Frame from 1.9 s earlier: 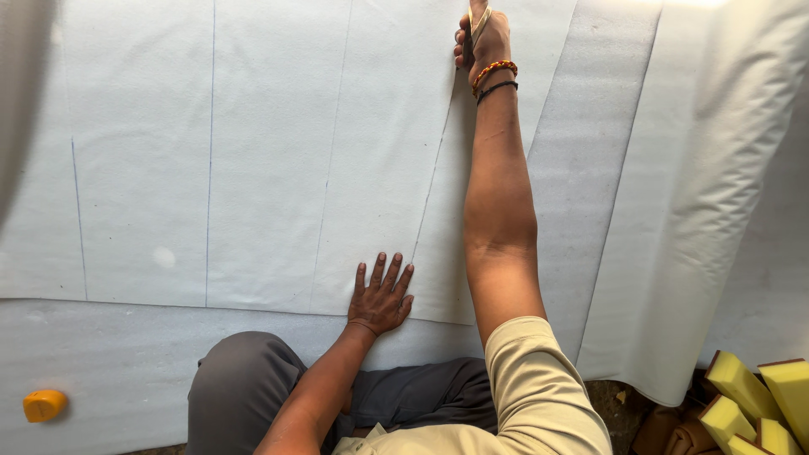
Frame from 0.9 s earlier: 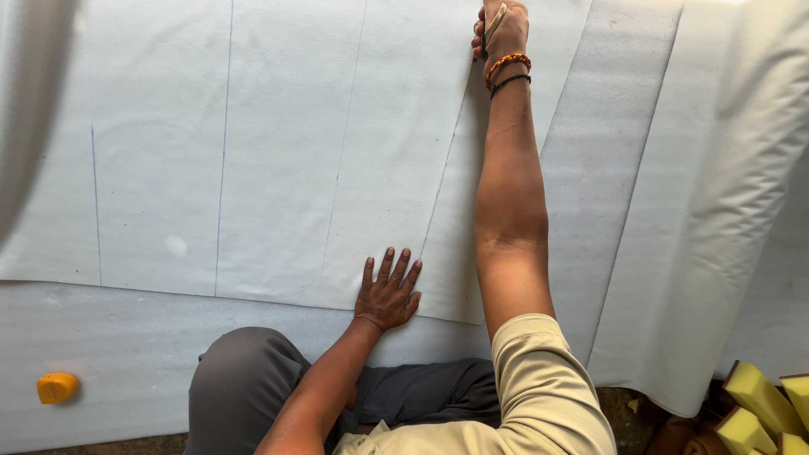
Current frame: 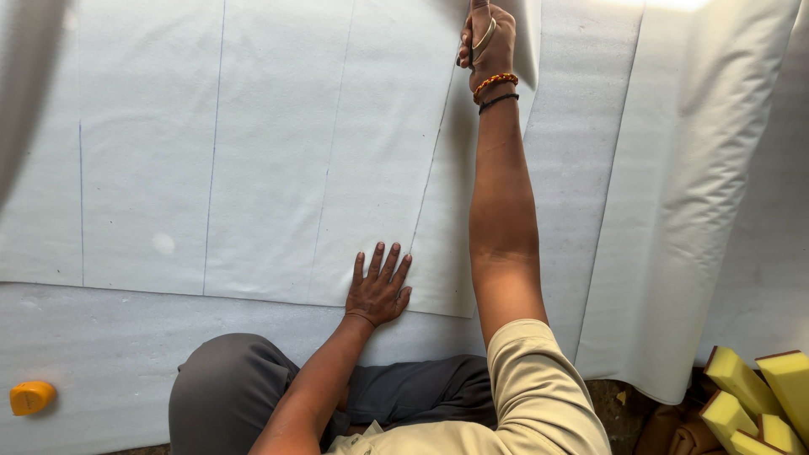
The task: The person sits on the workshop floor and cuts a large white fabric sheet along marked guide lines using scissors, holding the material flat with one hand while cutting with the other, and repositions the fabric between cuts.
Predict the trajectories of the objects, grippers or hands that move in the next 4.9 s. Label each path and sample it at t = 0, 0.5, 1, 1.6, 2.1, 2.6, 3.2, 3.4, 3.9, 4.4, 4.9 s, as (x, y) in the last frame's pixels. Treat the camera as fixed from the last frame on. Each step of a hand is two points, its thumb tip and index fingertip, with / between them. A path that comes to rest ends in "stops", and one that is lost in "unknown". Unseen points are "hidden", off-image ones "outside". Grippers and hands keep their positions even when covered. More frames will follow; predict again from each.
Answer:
brass-handled tailor scissors: (480, 28) (520, 207) (517, 292) (649, 328) (484, 413) (393, 431) (385, 426) (384, 414) (384, 392) (382, 392) (382, 384)
large white marked fabric sheet: (234, 145) (246, 185) (230, 255) (217, 242) (249, 275) (269, 286) (268, 301) (269, 302) (264, 313) (259, 321) (258, 318)
narrow white fabric strip: (455, 171) (455, 171) (455, 171) (517, 205) (527, 366) stops
left hand: (408, 287)/(410, 254) (401, 293)/(403, 263) (416, 362)/(413, 326) (411, 344)/(408, 349) (416, 351)/(417, 342) (352, 332)/(320, 315) (367, 348)/(363, 341) (375, 348)/(367, 340) (376, 352)/(372, 347) stops
right hand: outside/(472, 25) (486, 237)/(511, 247) (487, 322)/(507, 328) (603, 345)/(619, 355) (473, 436)/(454, 433) outside (385, 450)/outside (384, 437)/(376, 445) (380, 418)/(375, 423) (378, 420)/(374, 421) (379, 408)/(376, 418)

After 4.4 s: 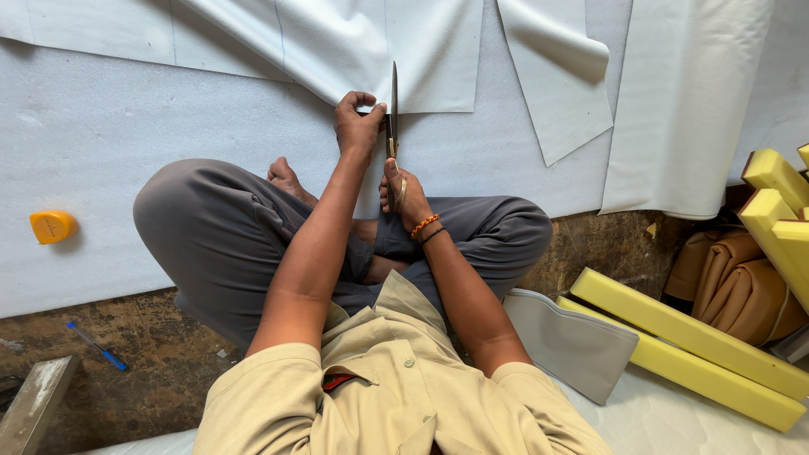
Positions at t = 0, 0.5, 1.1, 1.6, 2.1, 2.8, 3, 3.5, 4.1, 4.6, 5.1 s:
brass-handled tailor scissors: (392, 139) (391, 137) (389, 143) (389, 119) (387, 123) (386, 89) (386, 92) (386, 76) (385, 62) (383, 29) (381, 18)
large white marked fabric sheet: (247, 40) (246, 43) (243, 40) (239, 36) (238, 37) (226, 24) (226, 23) (226, 16) (222, 12) outside outside
right hand: (390, 161)/(385, 184) (389, 159)/(387, 185) (382, 163)/(386, 189) (386, 142)/(385, 169) (380, 145)/(385, 171) (384, 110)/(382, 139) (381, 112)/(383, 140) (384, 99)/(382, 129) (376, 81)/(383, 115) (382, 45)/(382, 84) (380, 35)/(383, 76)

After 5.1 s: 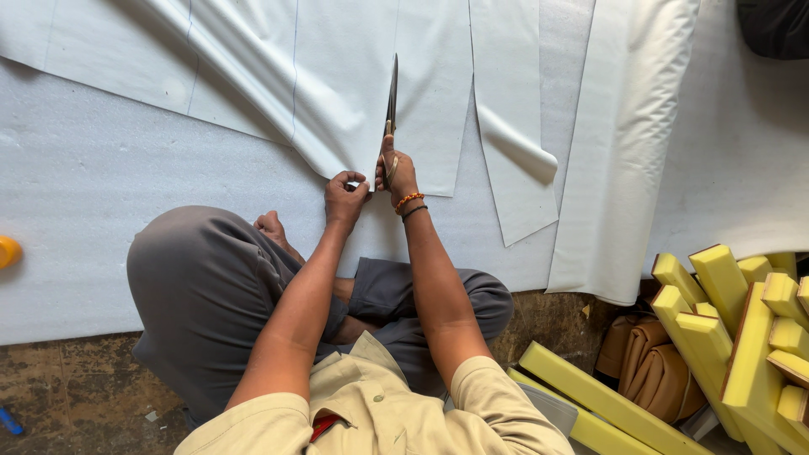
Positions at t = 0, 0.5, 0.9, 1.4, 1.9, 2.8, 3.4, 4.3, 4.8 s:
brass-handled tailor scissors: (389, 120) (391, 100) (399, 72) (399, 66) (410, 16) outside outside outside outside
large white marked fabric sheet: (234, 70) (229, 55) (225, 35) (225, 28) outside outside outside outside outside
left hand: (367, 182)/(365, 180) (367, 180)/(365, 178) (369, 177)/(367, 176) (369, 175)/(367, 174) (370, 173)/(368, 170) (370, 171)/(367, 170) (391, 138)/(387, 101) (387, 134)/(383, 96) (387, 128)/(384, 88)
right hand: (387, 133)/(382, 164) (382, 109)/(383, 143) (397, 83)/(389, 119) (390, 73)/(390, 111) (407, 24)/(397, 67) outside/(401, 38) outside/(406, 17) outside outside

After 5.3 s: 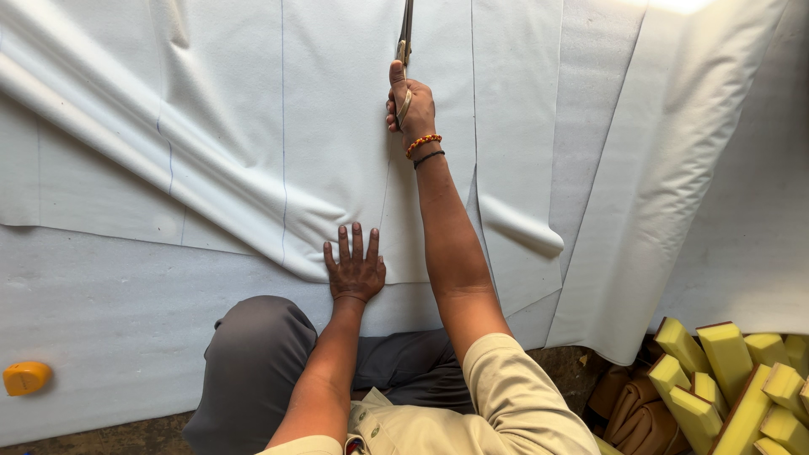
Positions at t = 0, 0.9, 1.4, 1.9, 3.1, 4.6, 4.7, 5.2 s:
brass-handled tailor scissors: (403, 49) (409, 17) (407, 21) (412, 2) (420, 233) (359, 256) (358, 256) (384, 217)
large white marked fabric sheet: (215, 126) (206, 119) (208, 117) (206, 108) (206, 179) outside outside (40, 150)
left hand: (379, 256)/(375, 229) (377, 254)/(373, 226) (376, 253)/(372, 225) (375, 253)/(372, 223) (376, 266)/(370, 238) outside outside outside
right hand: (395, 60)/(394, 97) (411, 1)/(401, 44) outside/(402, 27) outside (393, 256)/(400, 262) (335, 282)/(354, 288) (336, 282)/(355, 287) (352, 251)/(366, 250)

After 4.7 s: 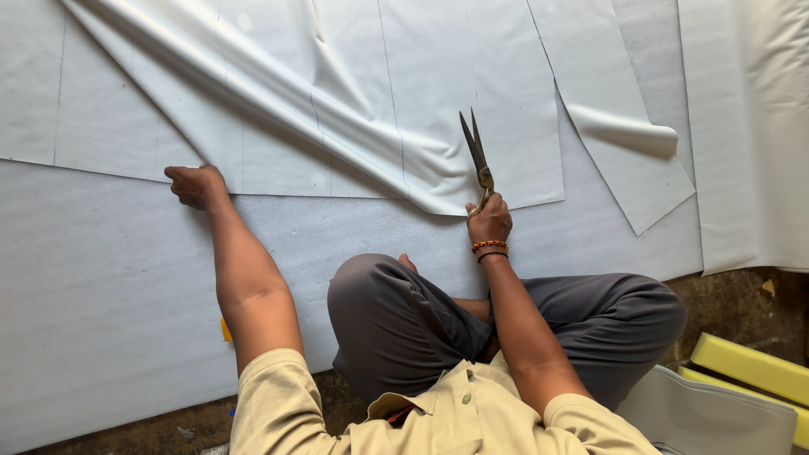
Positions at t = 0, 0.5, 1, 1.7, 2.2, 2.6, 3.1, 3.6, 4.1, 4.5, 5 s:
brass-handled tailor scissors: (483, 172) (499, 121) (662, 54) (549, 128) (544, 150) (513, 231) (488, 277) (486, 270) (479, 253) (477, 243) (474, 237)
large white marked fabric sheet: (247, 101) (274, 78) (297, 57) (311, 111) (326, 134) (367, 198) (367, 198) (367, 198) (360, 206) (355, 209) (349, 210)
left hand: (199, 168)/(180, 173) (167, 140)/(161, 127) (108, 189)/(57, 157) (248, 230)/(209, 216) (259, 257)/(219, 244) (320, 212)/(292, 200) (473, 192)/(455, 183) (467, 205)/(454, 201) (457, 215)/(448, 217) stops
right hand: (467, 205)/(486, 205) (478, 163)/(489, 161) (651, 31)/(674, 28) (522, 172)/(530, 168) (523, 190)/(533, 187) (518, 256)/(505, 269) (494, 293)/(488, 313) (494, 284)/(488, 306) (484, 266)/(479, 287) (480, 261)/(474, 282) (477, 255)/(469, 277)

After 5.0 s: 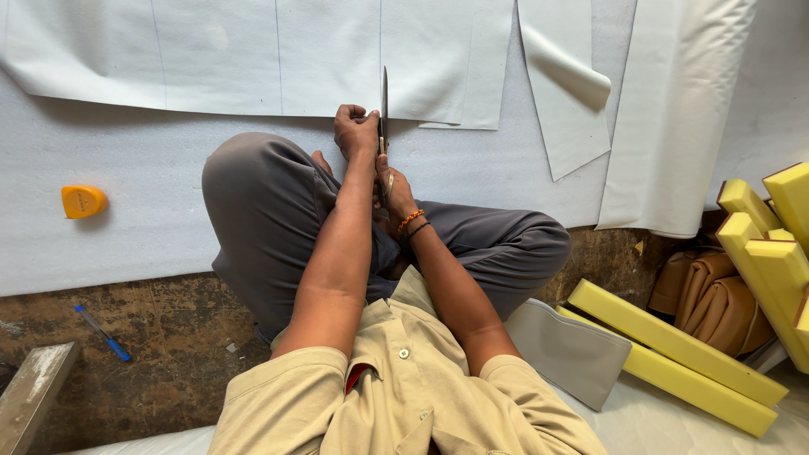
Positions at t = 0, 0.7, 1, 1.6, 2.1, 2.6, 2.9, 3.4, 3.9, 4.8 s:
brass-handled tailor scissors: (383, 136) (383, 143) (383, 145) (384, 115) (385, 100) (382, 106) (382, 105) (385, 73) (383, 61) (383, 32)
large white marked fabric sheet: (227, 56) (228, 59) (230, 60) (222, 50) (210, 45) (212, 46) (210, 47) (210, 33) (209, 25) (197, 1)
right hand: (383, 155)/(372, 182) (379, 159)/(375, 186) (377, 162)/(376, 186) (384, 136)/(377, 163) (386, 117)/(378, 146) (378, 122)/(377, 151) (382, 123)/(378, 151) (382, 86)/(378, 120) (383, 73)/(378, 110) (380, 40)/(376, 83)

